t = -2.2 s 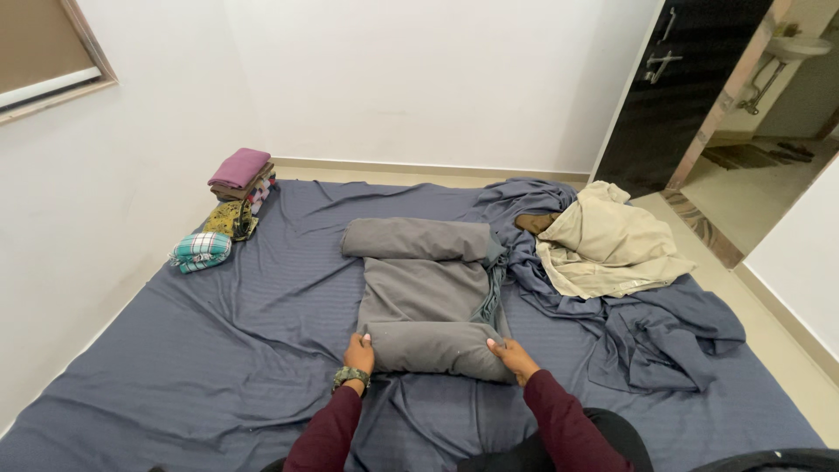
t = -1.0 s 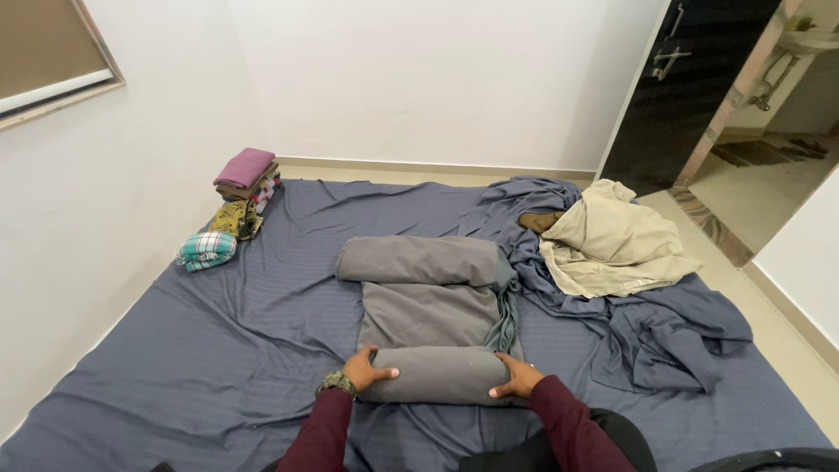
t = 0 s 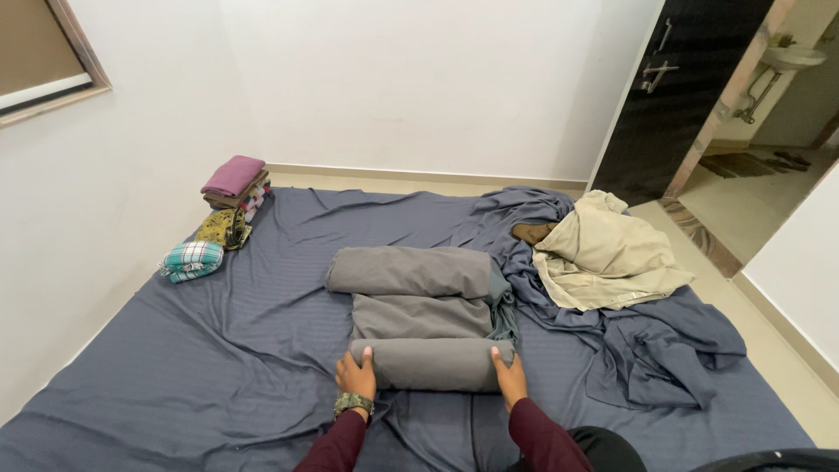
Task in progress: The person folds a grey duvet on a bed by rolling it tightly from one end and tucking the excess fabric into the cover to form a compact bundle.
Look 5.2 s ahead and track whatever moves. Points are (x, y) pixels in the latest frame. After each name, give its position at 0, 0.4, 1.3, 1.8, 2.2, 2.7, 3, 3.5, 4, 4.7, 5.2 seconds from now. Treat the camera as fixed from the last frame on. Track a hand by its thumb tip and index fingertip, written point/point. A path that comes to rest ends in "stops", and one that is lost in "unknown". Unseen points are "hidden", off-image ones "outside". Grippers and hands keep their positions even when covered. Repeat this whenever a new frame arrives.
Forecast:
grey duvet: (423, 321) (428, 326) (425, 355) (414, 340) (418, 326) (417, 319) (416, 313) (415, 320) (425, 319) (420, 326) (419, 328)
left hand: (374, 342)/(351, 340) (363, 348)/(362, 358) (371, 377)/(340, 364) (366, 366)/(362, 358) (364, 369)/(359, 360) (364, 373)/(362, 356) (363, 373)/(362, 358) (360, 377)/(359, 361) (382, 364)/(374, 353) (421, 398)/(409, 372) (422, 399)/(409, 374)
right hand: (494, 340)/(501, 339) (499, 346)/(502, 361) (484, 395)/(494, 403) (446, 303)/(436, 297) (446, 271)/(444, 261) (456, 246)/(451, 263) (484, 191)/(466, 186) (450, 294)/(444, 296) (470, 362)/(487, 368) (464, 354)/(477, 363) (465, 335)/(471, 346)

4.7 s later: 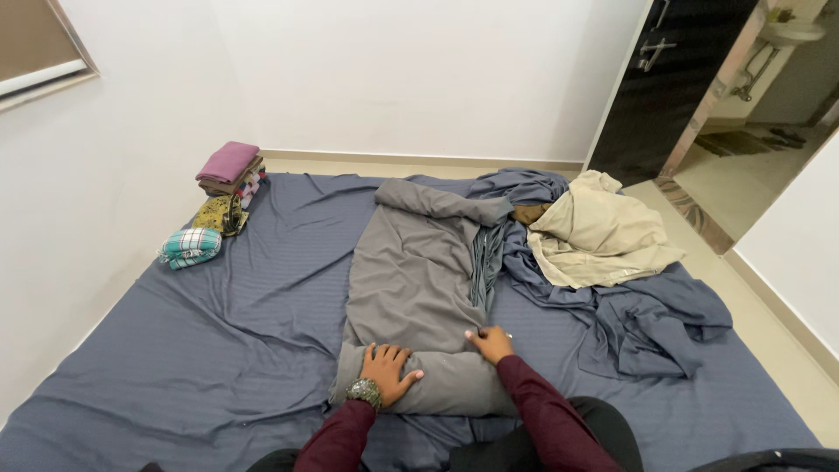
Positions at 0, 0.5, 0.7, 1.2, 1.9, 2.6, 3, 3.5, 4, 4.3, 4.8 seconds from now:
left hand: (423, 372)/(410, 349) (424, 373)/(410, 350) (424, 373)/(410, 349) (420, 373)/(408, 351) (419, 369)/(407, 348) (417, 367)/(405, 346) (396, 416)/(409, 359) (380, 391)/(381, 357) (372, 343)/(342, 347) (369, 352)/(360, 347) (346, 334)/(346, 343)
right hand: (462, 330)/(475, 338) (463, 312)/(469, 323) (467, 296)/(455, 299) (489, 284)/(484, 292) (472, 285)/(475, 290) (457, 297)/(462, 298) (449, 362)/(448, 330) (484, 388)/(461, 374) (482, 373)/(500, 351) (493, 346)/(493, 341) (481, 327)/(500, 329)

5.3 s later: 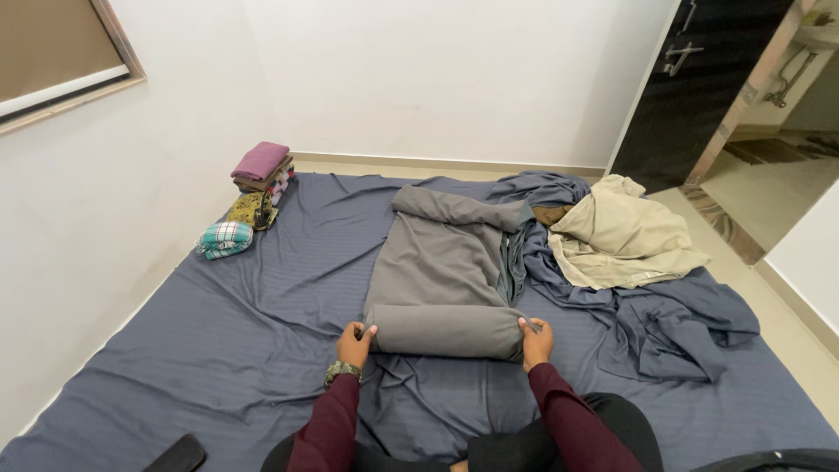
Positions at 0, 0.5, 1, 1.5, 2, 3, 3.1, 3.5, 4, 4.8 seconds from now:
grey duvet: (448, 278) (450, 272) (451, 272) (452, 277) (450, 277) (454, 262) (454, 261) (451, 266) (456, 268) (457, 275)
left hand: (378, 318)/(365, 324) (358, 310)/(353, 323) (377, 310)/(376, 320) (388, 311)/(382, 325) (361, 295)/(360, 297) (401, 303)/(368, 298) (397, 306)/(376, 302) (387, 299)/(378, 298) (403, 304)/(383, 309) (404, 307)/(389, 320)
right hand: (520, 308)/(526, 308) (533, 303)/(525, 298) (529, 298)/(521, 302) (509, 311)/(504, 322) (514, 315)/(524, 310) (512, 310)/(549, 299) (516, 305)/(549, 308) (523, 286)/(510, 292) (525, 299)/(531, 304) (521, 298)/(532, 301)

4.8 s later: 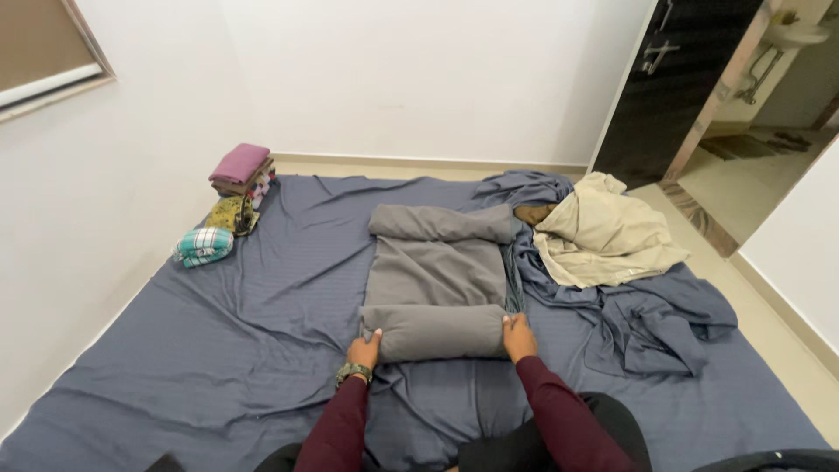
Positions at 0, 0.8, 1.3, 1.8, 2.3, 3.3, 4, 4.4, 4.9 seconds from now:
grey duvet: (438, 285) (444, 285) (436, 282) (443, 283) (436, 291) (442, 304) (438, 312) (444, 303) (448, 314)
left hand: (384, 318)/(367, 332) (383, 325)/(368, 320) (372, 309)/(365, 318) (381, 312)/(372, 323) (385, 319)/(366, 320) (373, 323)/(360, 337) (371, 336)/(343, 330) (521, 331)/(514, 313) (534, 340)/(523, 336)
right hand: (502, 307)/(513, 311) (505, 320)/(536, 300) (510, 302)/(509, 300) (519, 301)/(517, 315) (500, 303)/(494, 309) (508, 327)/(521, 338) (497, 326)/(505, 330) (530, 324)/(542, 316) (524, 322)/(523, 315)

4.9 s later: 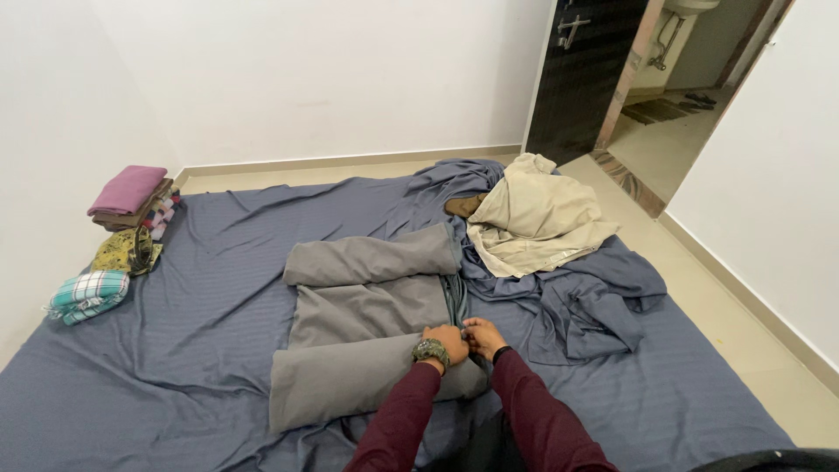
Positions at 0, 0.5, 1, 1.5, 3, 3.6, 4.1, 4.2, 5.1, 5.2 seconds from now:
left hand: (467, 342)/(458, 337) (466, 340)/(456, 337) (463, 333)/(454, 314) (458, 333)/(443, 312) (300, 345)/(280, 337) (275, 352)/(280, 370) (277, 357)/(278, 370) (278, 357)/(277, 370) (282, 366)/(284, 375) (286, 369)/(283, 379)
right hand: (457, 324)/(455, 316) (452, 323)/(446, 321) (446, 296)/(430, 315) (448, 279)/(419, 298) (442, 343)/(458, 353) (447, 331)/(448, 337) (463, 347)/(473, 352) (466, 343)/(471, 346) (446, 345)/(449, 328) (447, 336)/(448, 333)

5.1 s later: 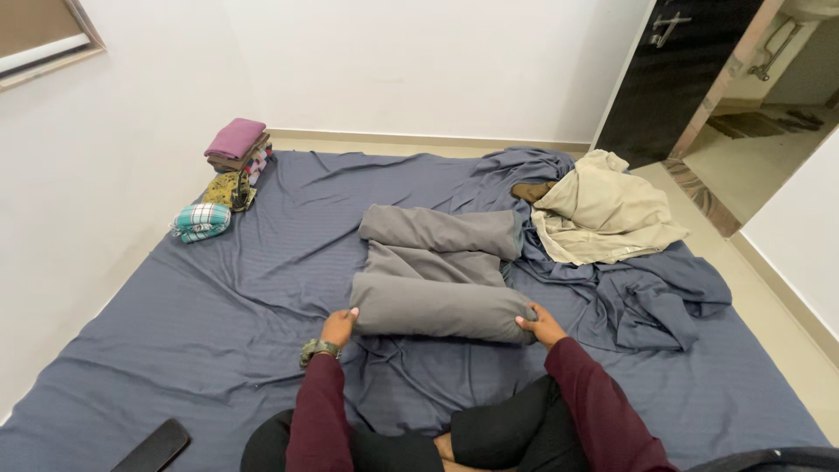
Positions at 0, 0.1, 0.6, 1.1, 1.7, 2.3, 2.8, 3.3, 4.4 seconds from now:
grey duvet: (439, 275) (439, 280) (439, 288) (442, 292) (444, 286) (434, 278) (437, 266) (432, 271) (429, 261)
left hand: (362, 305)/(359, 315) (363, 309)/(357, 319) (357, 297)/(355, 304) (371, 334)/(368, 332) (363, 307)/(346, 301) (373, 313)/(376, 294) (375, 311)/(377, 292) (372, 309)/(373, 291) (368, 308)/(369, 292)
right hand: (509, 309)/(511, 296) (511, 301)/(510, 301) (513, 289)/(521, 287) (522, 310)/(530, 301) (525, 297)/(549, 280) (452, 232)/(444, 248) (446, 229)/(439, 232) (460, 206)/(462, 225) (448, 228)/(441, 227)

